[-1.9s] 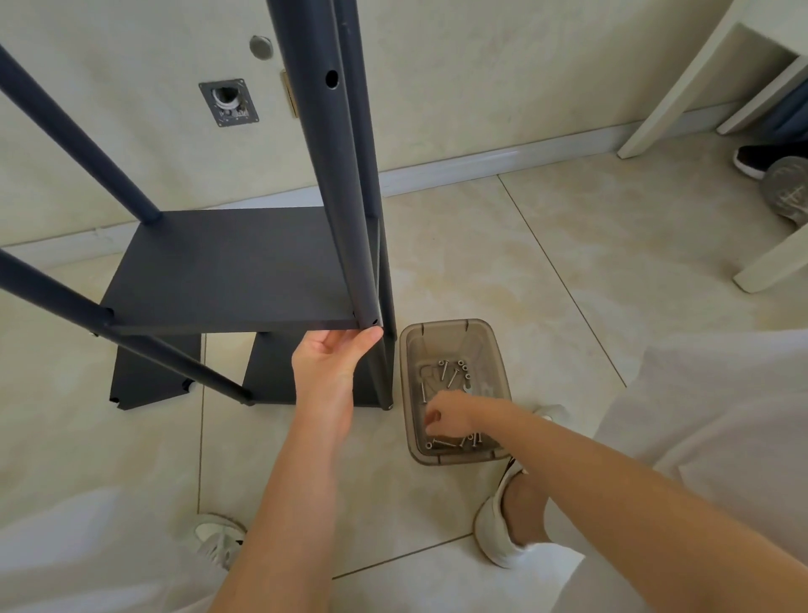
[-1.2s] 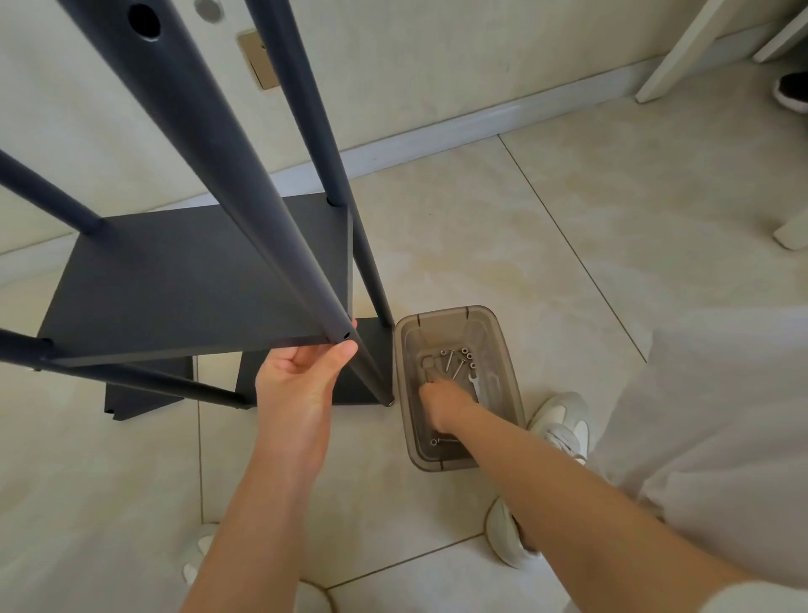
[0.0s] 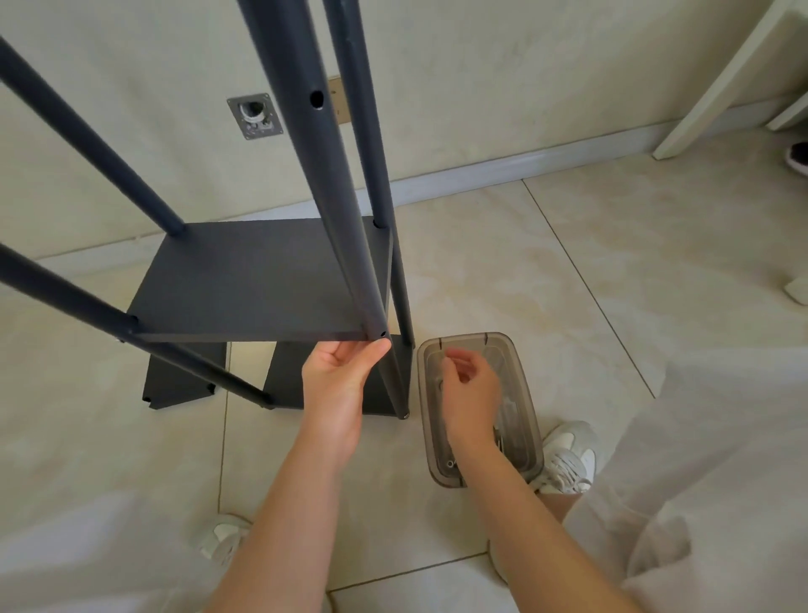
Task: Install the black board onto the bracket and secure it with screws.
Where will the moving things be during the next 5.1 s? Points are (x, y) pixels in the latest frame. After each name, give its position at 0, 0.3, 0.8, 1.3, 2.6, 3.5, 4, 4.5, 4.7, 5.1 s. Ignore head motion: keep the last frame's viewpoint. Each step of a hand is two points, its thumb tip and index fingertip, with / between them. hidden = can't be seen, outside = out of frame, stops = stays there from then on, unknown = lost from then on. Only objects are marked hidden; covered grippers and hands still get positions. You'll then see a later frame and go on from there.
silver screw: (446, 355) (404, 337) (392, 347) (388, 341) (386, 336) stops
right hand: (447, 355)/(447, 348) (410, 350)/(410, 338) (400, 356)/(395, 345) (393, 349)/(385, 335) (387, 336)/(385, 331) (382, 335)/(387, 332) (381, 330)/(388, 330) (383, 328)/(385, 330) (386, 324)/(386, 338) (383, 336)/(389, 335)

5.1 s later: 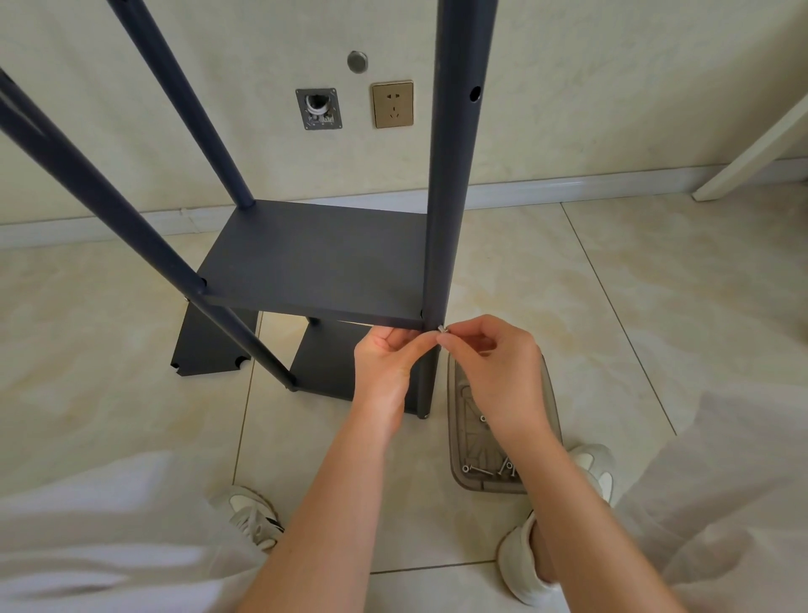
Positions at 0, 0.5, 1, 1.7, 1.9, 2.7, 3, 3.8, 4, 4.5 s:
left hand: (437, 331)/(423, 323) (429, 330)/(425, 319) (408, 313)/(421, 311) (411, 315)/(424, 318) (412, 315)/(424, 316) (413, 316)/(427, 315) (410, 311)/(423, 307) (408, 313)/(419, 314) (403, 318)/(398, 329) (446, 330)/(411, 301)
right hand: (440, 330)/(446, 330) (443, 325)/(445, 326) (439, 330)/(435, 293) (445, 333)/(441, 309) (446, 333)/(437, 310) (443, 333)/(442, 300) (444, 333)/(439, 304) (435, 330)/(428, 288) stops

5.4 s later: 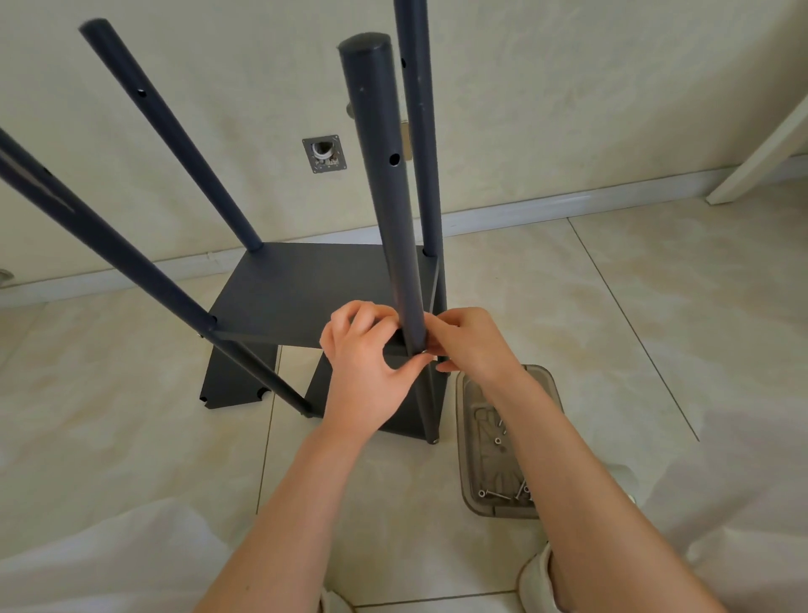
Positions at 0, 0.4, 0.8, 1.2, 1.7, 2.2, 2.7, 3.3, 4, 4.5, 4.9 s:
black metal shelf rack: (328, 291) (326, 292) (329, 294) (334, 291) (336, 290) (334, 291) (330, 291) (324, 288) (228, 281) (217, 294) (225, 308)
translucent plastic hardware box: (511, 440) (511, 440) (511, 440) (511, 440) (511, 440) (515, 432) (516, 365) stops
left hand: (427, 352)/(406, 328) (425, 352)/(412, 325) (423, 354)/(405, 334) (421, 356)/(403, 336) (422, 357)/(406, 336) (424, 359)/(409, 336) (427, 353)/(401, 331) (425, 341)/(403, 311) (290, 288)/(289, 266) (241, 283)/(240, 282) (227, 294)/(239, 291)
right hand: (419, 310)/(418, 331) (427, 315)/(425, 323) (503, 421)/(501, 428) (498, 437)/(495, 430) (489, 434)/(491, 437) (500, 385)/(496, 396) (492, 330)/(488, 331) (433, 338)/(423, 344) (335, 309)/(346, 295) (322, 286)/(323, 287) (327, 279)/(327, 282)

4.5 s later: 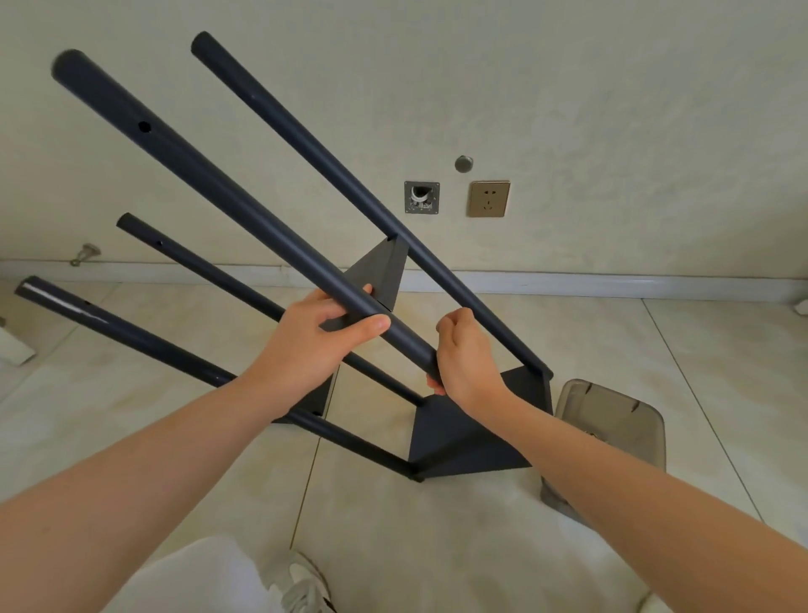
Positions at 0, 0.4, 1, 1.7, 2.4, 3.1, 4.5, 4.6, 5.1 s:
black metal shelf rack: (347, 322) (351, 337) (359, 379) (365, 422) (366, 421) (368, 415) (363, 422) stops
silver screw: hidden hidden hidden hidden (362, 442) (362, 442) (355, 472) stops
small silver nut: hidden hidden hidden hidden hidden hidden (394, 420) (385, 426) (370, 452)
left hand: (389, 320)/(388, 319) (377, 328)/(375, 325) (358, 381)/(352, 379) (365, 437)/(363, 442) (371, 439)/(364, 385) (368, 442)/(373, 400) (362, 470)/(375, 412) stops
right hand: (436, 331)/(437, 332) (444, 326)/(441, 328) (440, 348)/(438, 356) (429, 394)/(430, 396) (427, 407)/(427, 401) (366, 332)/(366, 341) (393, 423)/(393, 418) (388, 430)/(385, 430) (367, 444)/(362, 443)

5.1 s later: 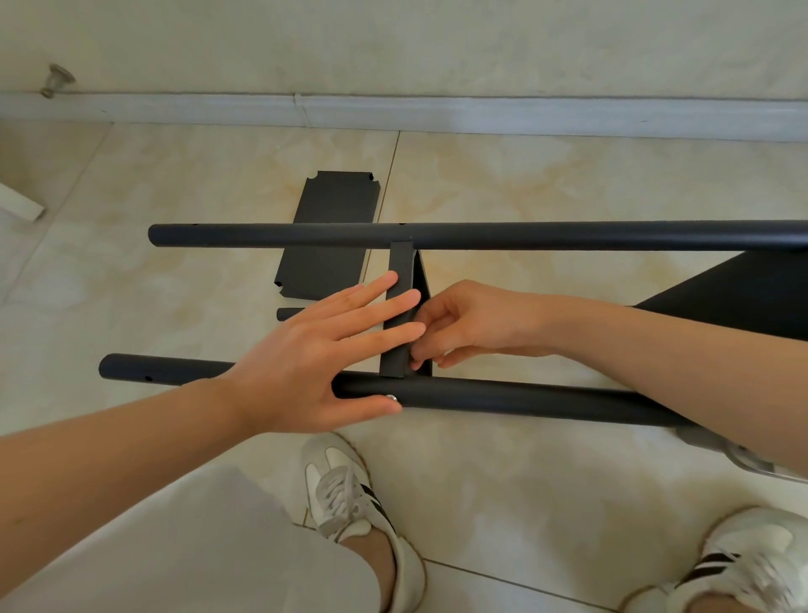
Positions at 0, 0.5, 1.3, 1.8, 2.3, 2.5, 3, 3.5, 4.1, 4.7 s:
right hand: (410, 353)/(403, 349) (401, 358)/(394, 360) (402, 364)/(397, 369) (399, 364)/(394, 375) (402, 368)/(401, 374) (402, 366)/(393, 375) (393, 368)/(383, 384) (397, 363)/(398, 374) (395, 366)/(402, 377) (397, 370)/(399, 379)

